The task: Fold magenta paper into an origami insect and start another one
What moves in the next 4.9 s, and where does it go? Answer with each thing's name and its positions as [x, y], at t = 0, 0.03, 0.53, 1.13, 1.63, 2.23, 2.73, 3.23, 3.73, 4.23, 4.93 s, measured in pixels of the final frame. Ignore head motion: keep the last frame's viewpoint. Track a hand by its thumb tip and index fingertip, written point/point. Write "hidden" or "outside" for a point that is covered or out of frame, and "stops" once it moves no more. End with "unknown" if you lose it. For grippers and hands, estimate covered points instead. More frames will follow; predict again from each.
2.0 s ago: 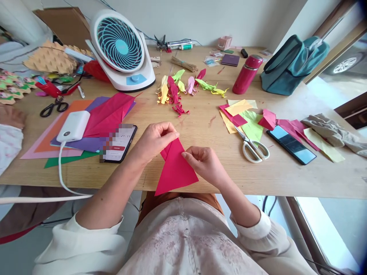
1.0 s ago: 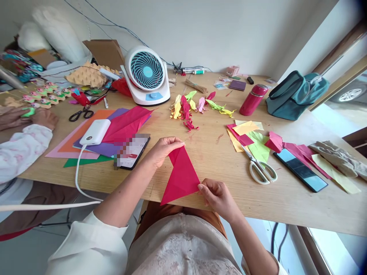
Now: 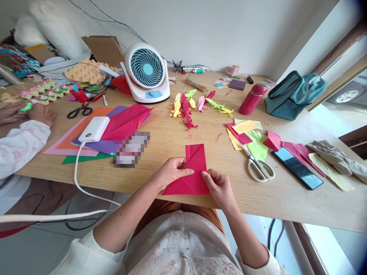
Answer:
folded magenta paper: [192, 173] [192, 172] [189, 164] [187, 149] [193, 142] [188, 148] [191, 175] stops
left hand: [198, 172]/[194, 169] [197, 172]/[194, 169] [192, 163]/[187, 163] [192, 146]/[192, 146] [184, 131]/[188, 137] [187, 137]/[184, 138] [191, 151]/[191, 156] [180, 169]/[183, 172] [180, 184]/[188, 173] [181, 189]/[186, 172] [196, 183]/[198, 167]
right hand: [202, 172]/[212, 186] [203, 171]/[212, 186] [199, 174]/[206, 188] [216, 151]/[216, 147] [212, 136]/[213, 138] [206, 141]/[208, 146] [205, 180]/[201, 173] [206, 186]/[199, 176] [206, 186]/[199, 176] [201, 186]/[195, 174] [199, 188]/[195, 173]

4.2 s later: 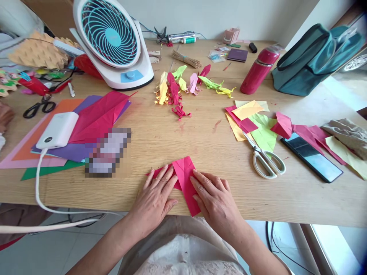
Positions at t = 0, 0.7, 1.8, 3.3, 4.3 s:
folded magenta paper: [184, 180] [185, 180] [191, 183] [191, 188] [187, 187]
left hand: [174, 196]/[179, 175] [191, 189]/[192, 167] [189, 173]/[191, 157] [183, 179]/[182, 178] [175, 174]/[182, 169]
right hand: [197, 193]/[190, 178] [196, 194]/[189, 177] [240, 204]/[231, 195] [216, 189]/[214, 193] [211, 188]/[208, 192]

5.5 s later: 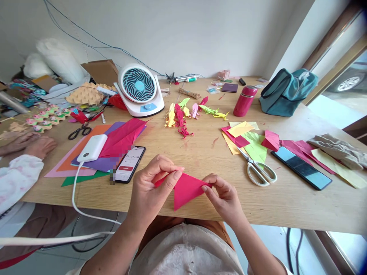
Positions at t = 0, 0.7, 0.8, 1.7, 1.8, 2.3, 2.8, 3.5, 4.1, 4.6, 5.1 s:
folded magenta paper: [185, 188] [171, 175] [172, 172] [194, 184] stops
left hand: [179, 171]/[181, 175] [141, 160]/[139, 157] [147, 163]/[142, 156] [195, 207]/[203, 192] [195, 207]/[204, 192] [197, 208]/[202, 187] [200, 209]/[201, 177] [191, 192]/[200, 178] [194, 194]/[199, 178] stops
right hand: [203, 186]/[202, 188] [197, 179]/[196, 182] [201, 177]/[199, 181] [220, 196]/[211, 191] [221, 195]/[212, 191] [205, 181]/[206, 181] [202, 187]/[199, 182] [205, 195]/[199, 176] [204, 199]/[200, 176] [205, 195]/[201, 177] [204, 183]/[201, 173]

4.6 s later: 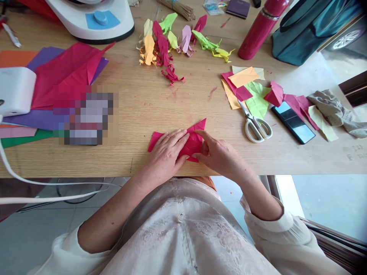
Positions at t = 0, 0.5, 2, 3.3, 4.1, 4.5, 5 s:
left hand: [186, 153]/[191, 135] [185, 153]/[191, 136] [184, 154]/[194, 135] [185, 154]/[193, 134] [188, 157]/[191, 135] [189, 157]/[192, 135] [176, 152]/[189, 136]
right hand: [197, 154]/[194, 135] [198, 141]/[193, 131] [195, 155]/[187, 134] [193, 155]/[188, 132] [198, 158]/[191, 129] [207, 164]/[196, 151] [203, 174]/[192, 164]

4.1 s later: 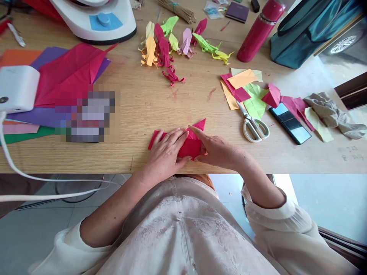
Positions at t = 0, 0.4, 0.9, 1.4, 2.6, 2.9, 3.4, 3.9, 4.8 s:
folded magenta paper: [188, 144] [187, 144] [187, 143] [184, 143] [181, 145] [181, 147] [180, 146] [179, 154] [157, 146]
left hand: [187, 155]/[190, 134] [188, 155]/[191, 134] [176, 150]/[188, 134] [170, 158]/[182, 157] [173, 184]/[177, 158] [175, 191]/[180, 161] [175, 183]/[181, 161] [161, 175]/[173, 167] [134, 158]/[124, 127]
right hand: [197, 156]/[191, 128] [205, 162]/[195, 149] [201, 172]/[191, 162] [195, 173]/[184, 162] [203, 177]/[195, 167] [197, 176]/[193, 165] [194, 176]/[191, 163] [198, 175]/[189, 168] [195, 156]/[193, 159]

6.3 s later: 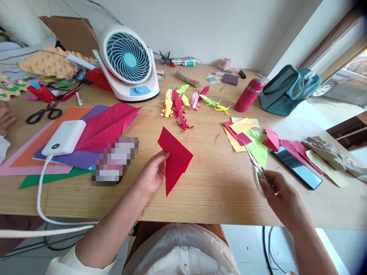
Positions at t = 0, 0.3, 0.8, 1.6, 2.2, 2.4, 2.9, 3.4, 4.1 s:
folded magenta paper: [174, 158] [173, 158] [175, 161] [176, 168] [175, 163] [173, 161] [171, 161] [170, 162] [168, 164]
white-handled scissors: [256, 167] [215, 206] [206, 205] [204, 200] [205, 201] [204, 201] [204, 202] [205, 210] [206, 222]
left hand: [171, 154]/[172, 149] [168, 154]/[171, 149] [169, 156]/[172, 151] [176, 162]/[180, 159] [178, 163]/[179, 157] [176, 162]/[177, 153] [174, 163]/[177, 158] [171, 162]/[177, 156] [170, 173]/[173, 163]
right hand: [257, 181]/[257, 176] [221, 217]/[200, 212] [211, 214]/[191, 218] [210, 205]/[185, 208] [216, 206]/[185, 210] [212, 209]/[186, 213] [210, 211]/[188, 214] unknown

